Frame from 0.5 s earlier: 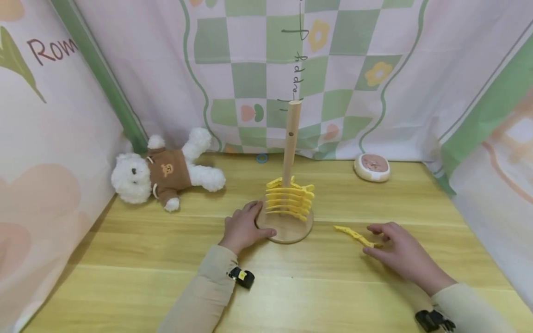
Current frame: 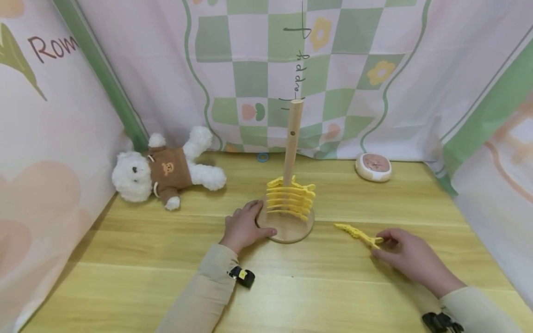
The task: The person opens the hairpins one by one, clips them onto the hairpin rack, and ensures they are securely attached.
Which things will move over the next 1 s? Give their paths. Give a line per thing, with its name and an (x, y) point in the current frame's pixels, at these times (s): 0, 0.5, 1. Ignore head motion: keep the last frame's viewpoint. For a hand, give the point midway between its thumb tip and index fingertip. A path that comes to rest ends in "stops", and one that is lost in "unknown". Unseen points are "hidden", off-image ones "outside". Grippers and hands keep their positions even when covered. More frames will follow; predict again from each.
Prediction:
yellow hair clip: (359, 235) (352, 218) (343, 194)
right hand: (384, 245) (381, 224) (373, 207)

